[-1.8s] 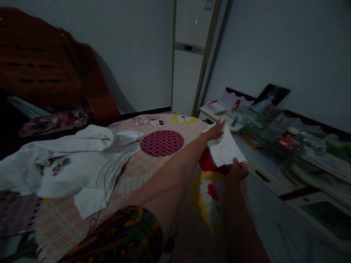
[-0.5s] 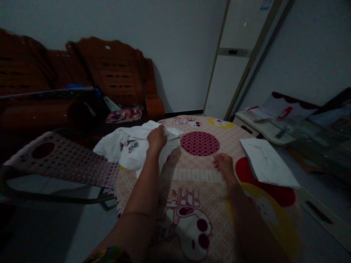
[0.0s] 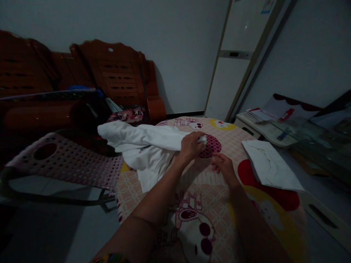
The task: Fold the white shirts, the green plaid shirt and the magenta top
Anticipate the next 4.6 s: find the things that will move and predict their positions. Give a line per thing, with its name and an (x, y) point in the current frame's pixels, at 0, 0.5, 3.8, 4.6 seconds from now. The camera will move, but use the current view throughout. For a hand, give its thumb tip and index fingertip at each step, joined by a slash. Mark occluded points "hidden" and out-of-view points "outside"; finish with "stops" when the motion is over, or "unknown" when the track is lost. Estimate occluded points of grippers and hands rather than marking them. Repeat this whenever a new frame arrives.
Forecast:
plain white T-shirt: (156, 137) (164, 147) (205, 164) (208, 165)
left hand: (201, 142)/(204, 134) (217, 156)/(221, 149) (205, 154)/(203, 155) (220, 169)/(223, 169)
right hand: (213, 159)/(212, 154) (216, 157)/(214, 154) (249, 156)/(248, 160) (219, 159)/(224, 163)

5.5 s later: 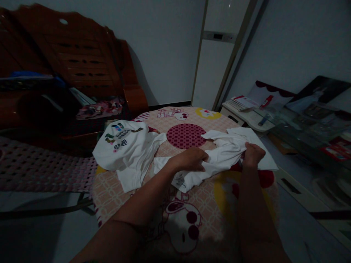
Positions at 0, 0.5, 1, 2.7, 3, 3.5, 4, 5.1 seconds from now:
plain white T-shirt: (211, 159) (210, 161) (208, 167) (198, 152) (202, 146) (200, 146) (200, 144) (200, 143)
left hand: (202, 171)/(204, 166) (201, 172)/(200, 170) (202, 157)/(203, 155) unknown

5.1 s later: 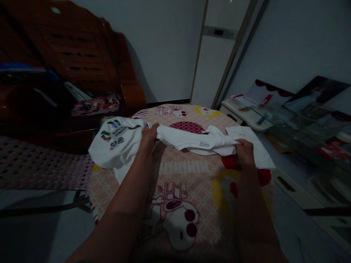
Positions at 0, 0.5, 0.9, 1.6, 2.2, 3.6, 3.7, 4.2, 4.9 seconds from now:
plain white T-shirt: (199, 141) (200, 142) (203, 142) (202, 145) (197, 142) (179, 169) (180, 169) (196, 161) (188, 163)
left hand: (159, 122)/(159, 125) (171, 137)/(168, 120) (166, 127)/(164, 127) (165, 132)/(166, 131) (188, 142)/(188, 143) (153, 120)/(155, 119) (153, 120)/(156, 120) (152, 123)/(156, 121) (160, 125)/(161, 127)
right hand: (235, 144)/(231, 142) (226, 146)/(224, 142) unknown

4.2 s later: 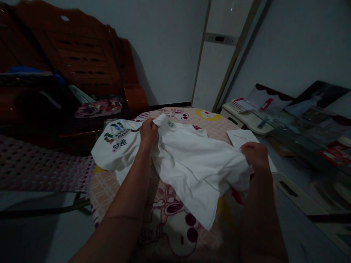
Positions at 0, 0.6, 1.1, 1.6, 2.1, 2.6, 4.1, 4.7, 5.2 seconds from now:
plain white T-shirt: (197, 164) (189, 166) (194, 167) (200, 149) (205, 147) (203, 145) (204, 146) (214, 151) (208, 152)
left hand: (154, 125)/(158, 124) (162, 128)/(163, 130) (168, 136)/(168, 135) (166, 114)/(166, 113) (187, 141)/(189, 135) (197, 165)/(209, 161) (197, 169)/(201, 169) (181, 159)/(175, 158) (184, 166)/(180, 168)
right hand: (244, 149)/(240, 149) (208, 151)/(209, 153) (228, 143)/(232, 146) unknown

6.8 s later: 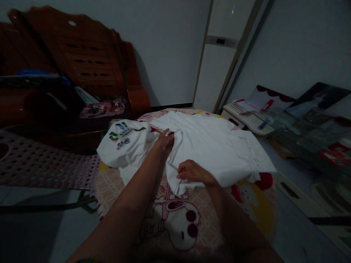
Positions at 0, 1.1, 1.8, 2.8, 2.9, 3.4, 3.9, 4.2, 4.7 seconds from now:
plain white T-shirt: (204, 150) (200, 153) (199, 151) (196, 149) (196, 149) (195, 148) (196, 149) (198, 153) (192, 154)
left hand: (175, 136)/(169, 129) (162, 125)/(161, 116) (175, 141)/(178, 135) (204, 177)/(206, 175) (204, 177)/(207, 172) (207, 178)/(210, 161) (206, 183)/(203, 182) (209, 194)/(212, 192) (217, 210)/(227, 198)
right hand: (177, 179)/(181, 178) (156, 191)/(151, 184) (179, 174)/(176, 173) (246, 160)/(249, 162) (249, 156)/(251, 154) (251, 154)/(254, 152) (254, 157)/(256, 154) (259, 167)/(259, 165) (218, 162)/(219, 166)

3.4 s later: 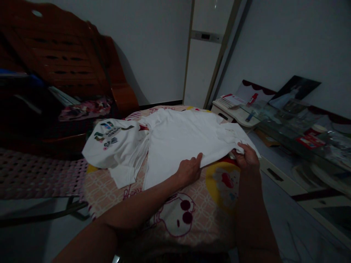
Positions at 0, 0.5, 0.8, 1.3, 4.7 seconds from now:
left hand: (199, 170)/(201, 154) (198, 175)/(196, 174) (201, 184)/(204, 182) (209, 197)/(218, 186) unknown
right hand: (237, 144)/(240, 141) (240, 146)/(242, 144) (245, 155)/(246, 154) (209, 154)/(210, 158) (188, 186)/(178, 177)

